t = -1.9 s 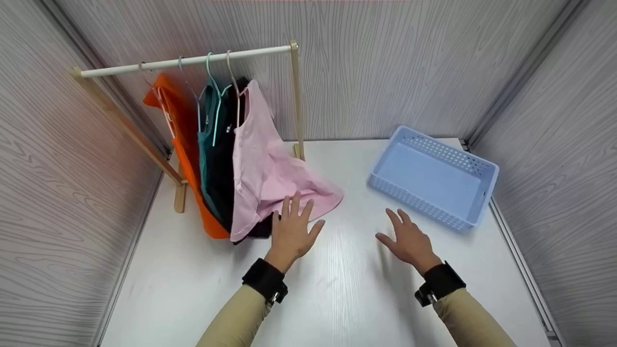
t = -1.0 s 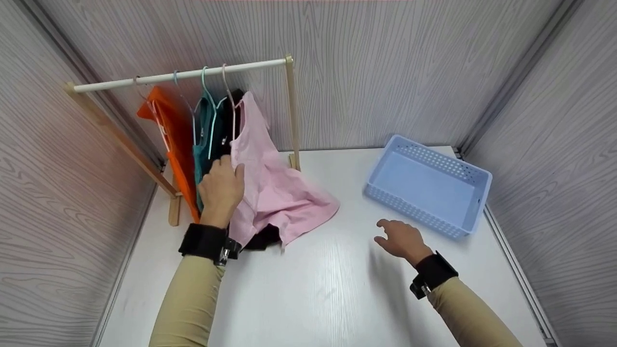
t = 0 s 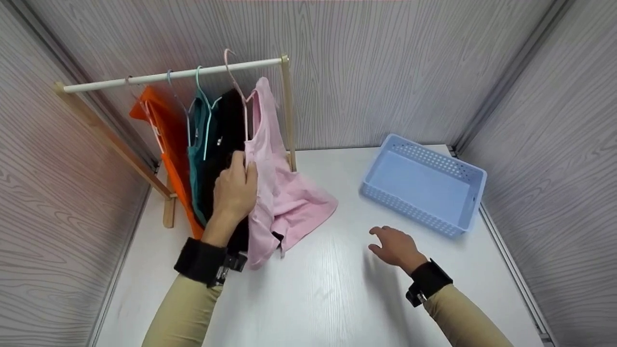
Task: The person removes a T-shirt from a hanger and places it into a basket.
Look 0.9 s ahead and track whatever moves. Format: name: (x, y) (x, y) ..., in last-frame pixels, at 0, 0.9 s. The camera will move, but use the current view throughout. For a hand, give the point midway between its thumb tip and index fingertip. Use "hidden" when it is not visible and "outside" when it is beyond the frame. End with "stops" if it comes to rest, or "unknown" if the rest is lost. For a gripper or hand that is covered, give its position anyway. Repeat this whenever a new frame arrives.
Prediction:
pink T-shirt: (277, 188) (270, 208)
pink wire hanger: (245, 103) (252, 160)
left hand: (249, 158) (222, 197)

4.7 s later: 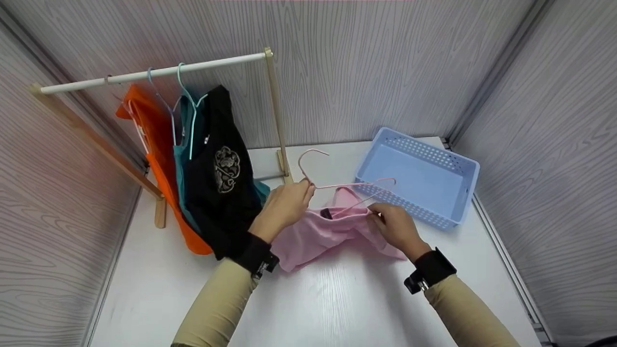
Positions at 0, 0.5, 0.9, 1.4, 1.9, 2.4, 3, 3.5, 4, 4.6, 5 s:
pink T-shirt: (326, 231) (330, 232) (330, 232) (314, 248) (317, 247) (319, 258) stops
pink wire hanger: (317, 190) (332, 171) (330, 165) (333, 163) (326, 166) (291, 188) (249, 161) (258, 117) (262, 117) (260, 111) (260, 111)
left hand: (306, 188) (327, 166) (324, 158) (327, 161) (317, 158) (283, 183) (243, 140) (249, 99) (250, 106) (255, 164) (276, 210)
right hand: (363, 210) (347, 225) (342, 233) (320, 239) (324, 260) (352, 245) (356, 245) (365, 249) (367, 251) (353, 245) (318, 254)

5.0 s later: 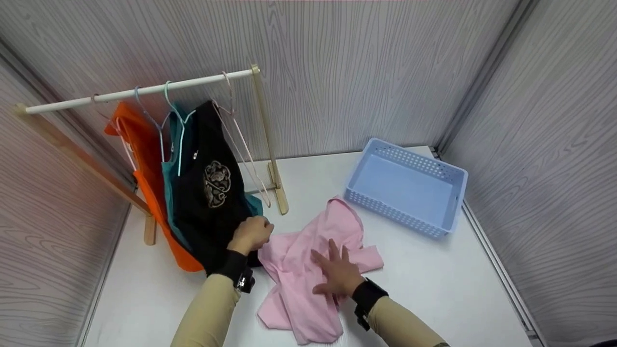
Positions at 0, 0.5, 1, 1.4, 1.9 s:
pink T-shirt: (310, 268) (322, 271) (333, 266) (357, 241) (387, 181)
right hand: (310, 267) (325, 268) (342, 249) (365, 210) (408, 136)

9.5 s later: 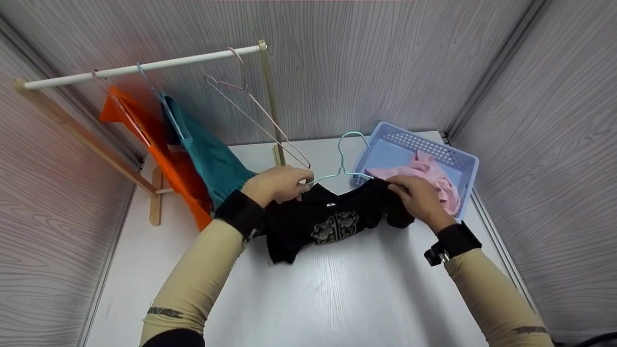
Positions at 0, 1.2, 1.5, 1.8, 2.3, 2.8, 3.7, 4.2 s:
black T-shirt with emblem: (333, 219) (327, 224) (329, 220) (328, 220) (329, 221) (323, 230) (318, 229) (315, 228)
mint green wire hanger: (342, 175) (316, 190) (310, 190) (317, 188) (332, 173) (327, 170) (251, 194) (228, 146)
left hand: (306, 185) (304, 188) (298, 186) (306, 182) (328, 163) (323, 158) (245, 175) (220, 117)
right hand: (383, 180) (388, 188) (402, 197) (391, 198) (361, 199) (364, 207) (380, 219) (376, 219)

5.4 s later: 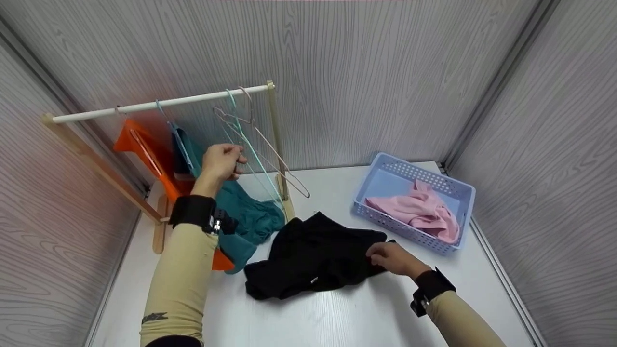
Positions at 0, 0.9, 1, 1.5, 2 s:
black T-shirt with emblem: (316, 255) (321, 254) (321, 255) (326, 271) (339, 275)
left hand: (237, 145) (273, 230) (272, 231) (275, 235) (275, 239)
right hand: (366, 252) (310, 253) (310, 257) (330, 271) (345, 257)

